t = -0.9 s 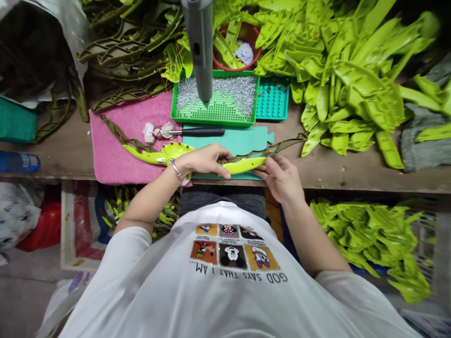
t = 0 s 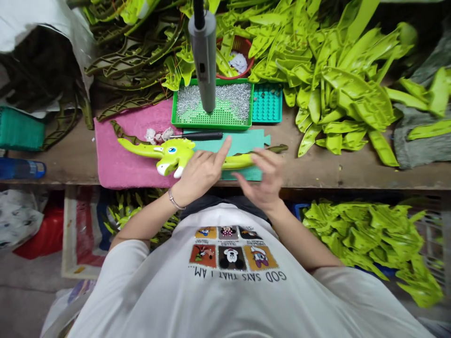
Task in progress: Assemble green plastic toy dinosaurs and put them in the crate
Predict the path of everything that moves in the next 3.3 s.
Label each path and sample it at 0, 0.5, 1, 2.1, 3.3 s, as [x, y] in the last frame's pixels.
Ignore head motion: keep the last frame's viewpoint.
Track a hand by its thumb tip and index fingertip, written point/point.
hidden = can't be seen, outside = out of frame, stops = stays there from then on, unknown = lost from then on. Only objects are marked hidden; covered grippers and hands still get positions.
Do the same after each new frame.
green and olive toy dinosaur: [194, 158] [193, 146] [193, 139] [192, 135] [204, 165]
lime green plastic shell piece: [238, 161] [245, 147] hidden [243, 142] [260, 158]
left hand: [215, 165]/[228, 142] [219, 148]/[241, 124] [221, 142]/[241, 115] [231, 148]/[238, 127] [178, 167]/[183, 143]
right hand: [238, 169]/[250, 156] [223, 159]/[218, 151] [222, 147]/[219, 144] [246, 149]/[248, 131] [271, 155]/[253, 146]

